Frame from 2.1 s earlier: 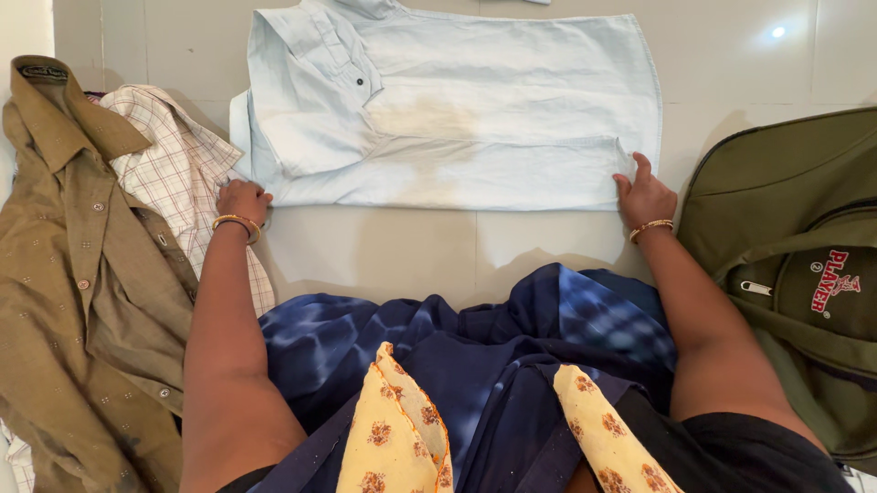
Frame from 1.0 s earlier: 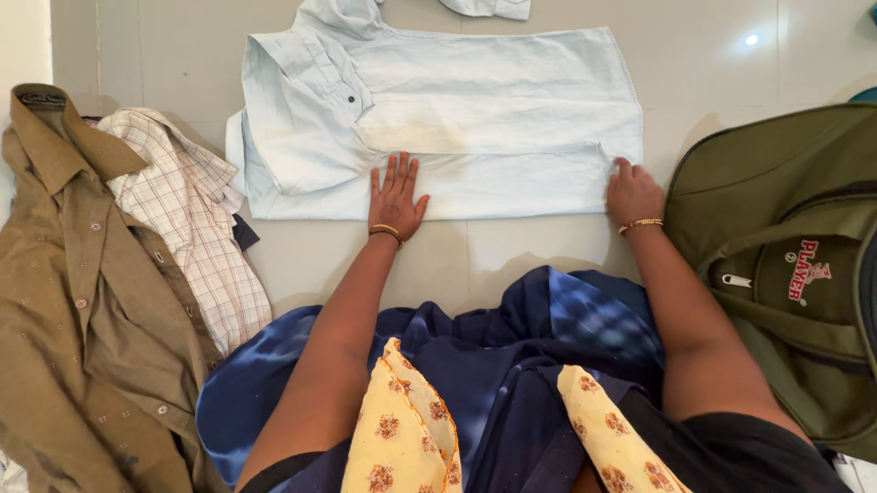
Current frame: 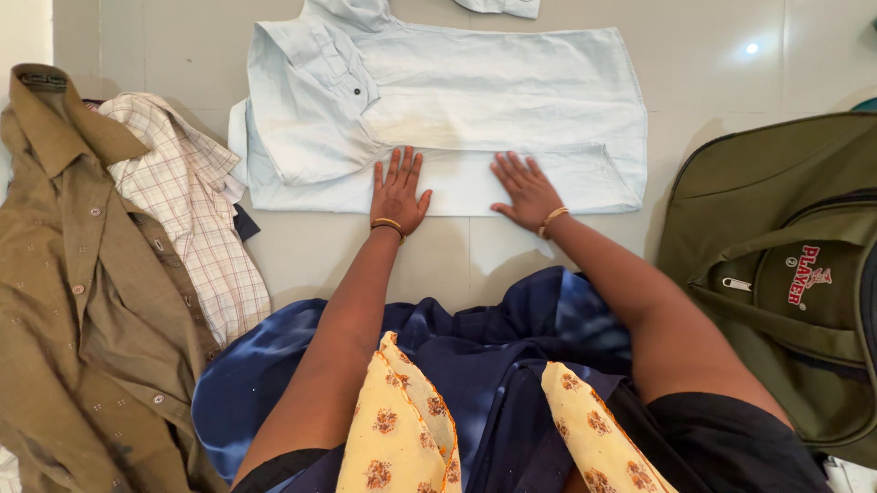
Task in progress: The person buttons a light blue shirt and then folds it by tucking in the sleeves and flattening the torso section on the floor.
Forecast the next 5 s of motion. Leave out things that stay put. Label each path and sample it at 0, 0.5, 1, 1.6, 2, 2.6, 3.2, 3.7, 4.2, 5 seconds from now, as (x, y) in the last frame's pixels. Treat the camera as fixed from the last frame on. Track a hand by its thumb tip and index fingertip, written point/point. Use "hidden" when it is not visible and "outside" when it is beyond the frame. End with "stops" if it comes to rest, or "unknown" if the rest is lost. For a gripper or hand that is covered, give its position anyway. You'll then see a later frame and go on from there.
left hand: (429, 191)/(418, 154) (429, 192)/(419, 155) (430, 192)/(420, 155) (416, 200)/(409, 167) (380, 204)/(364, 174) (331, 193)/(278, 184) (398, 192)/(390, 152) (442, 201)/(434, 164) (444, 199)/(436, 164) (418, 198)/(407, 166)
right hand: (489, 207)/(493, 163) (573, 203)/(594, 164) (513, 208)/(508, 171) (493, 211)/(485, 176) (491, 212)/(484, 176) (493, 214)/(485, 177) (490, 212)/(481, 177) (464, 212)/(453, 178) (555, 194)/(558, 158) (452, 153)/(450, 148)

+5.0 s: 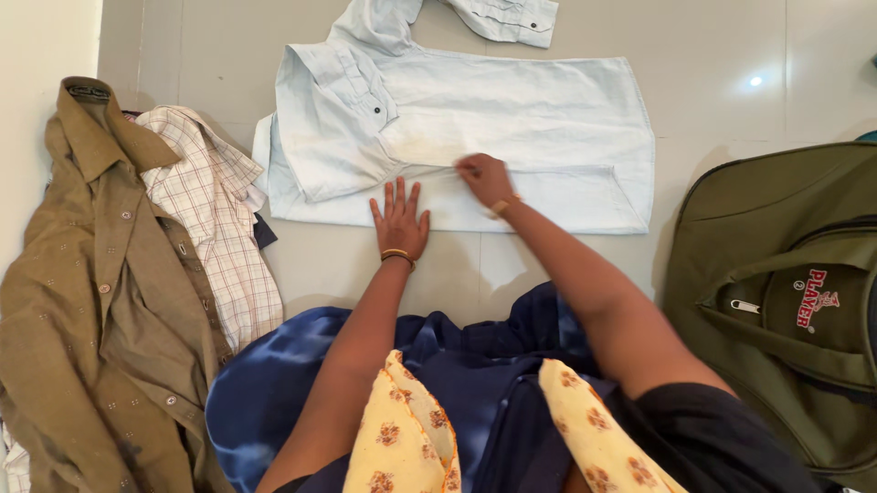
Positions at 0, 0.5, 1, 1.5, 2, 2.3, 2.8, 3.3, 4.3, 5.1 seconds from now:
left hand: (429, 213)/(419, 182) (425, 215)/(416, 185) (421, 215)/(413, 182) (425, 221)/(414, 207) (395, 218)/(384, 203) (325, 219)/(308, 208) (300, 211)/(301, 209) (303, 217)/(306, 218) (456, 217)/(458, 182) (363, 198)/(331, 174)
right hand: (463, 170)/(461, 165) (385, 127)/(392, 110) (491, 67)/(497, 50) (629, 166)/(639, 153) (597, 200)/(603, 176) (595, 201)/(605, 173) (603, 194)/(607, 169) (606, 206)/(611, 173) (532, 205)/(529, 173) (531, 205)/(528, 174)

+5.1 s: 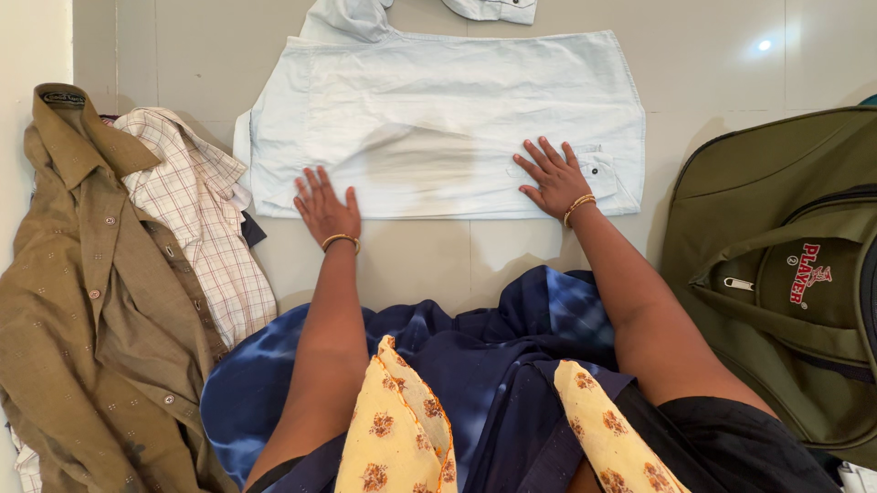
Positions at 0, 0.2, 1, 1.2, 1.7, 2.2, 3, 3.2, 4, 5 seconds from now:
light blue shirt: (444, 126) (443, 124) (443, 124) (443, 125) (438, 125) (436, 121) (449, 164) (456, 185) (454, 192) (454, 199)
left hand: (351, 188)/(318, 166) (319, 190)/(282, 180) (427, 180)/(413, 145) (399, 180)/(384, 147) (352, 190)/(329, 164) (348, 188)/(326, 161) (368, 248)/(343, 206) (379, 283)/(352, 231) (418, 251)/(412, 200) (414, 214)/(402, 194)
right hand: (520, 187)/(515, 156) (519, 188)/(515, 156) (521, 187)/(516, 156) (520, 187)/(514, 156) (487, 186)/(486, 151) (470, 177)/(470, 140) (558, 214)/(560, 176) (573, 237)/(570, 197) (472, 69)/(478, 35) (475, 47)/(484, 37)

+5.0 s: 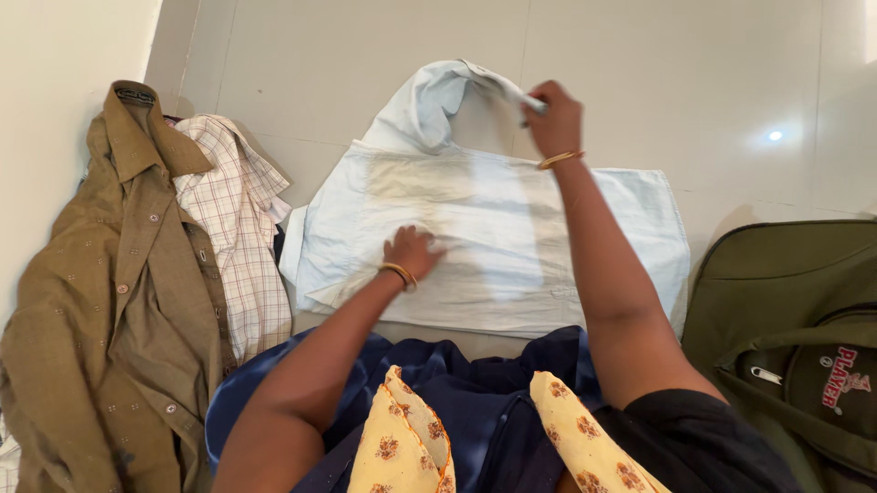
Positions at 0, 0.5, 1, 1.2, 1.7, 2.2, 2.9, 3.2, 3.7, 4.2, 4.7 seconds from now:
light blue shirt: (482, 238) (487, 232) (488, 228) (485, 228) (491, 252) (488, 264) (483, 261) (479, 261) stops
left hand: (442, 248)/(433, 228) (412, 200)/(415, 199) (338, 146)/(349, 146) (312, 161)/(324, 159) (241, 260)/(261, 243) (282, 323)/(300, 315) (385, 228)/(367, 209) (361, 232)/(362, 230) (347, 214)/(323, 195) (349, 211)/(316, 193) (340, 203)/(336, 191)
right hand: (522, 109)/(530, 102) (455, 229)/(449, 218) (635, 179)/(624, 175) (633, 180)/(633, 179) (635, 218)/(636, 213) (633, 262)/(630, 257) (601, 254)/(605, 240) (599, 259)/(606, 236) (654, 235)/(673, 225) (656, 229)/(679, 225) (666, 218)/(670, 234)

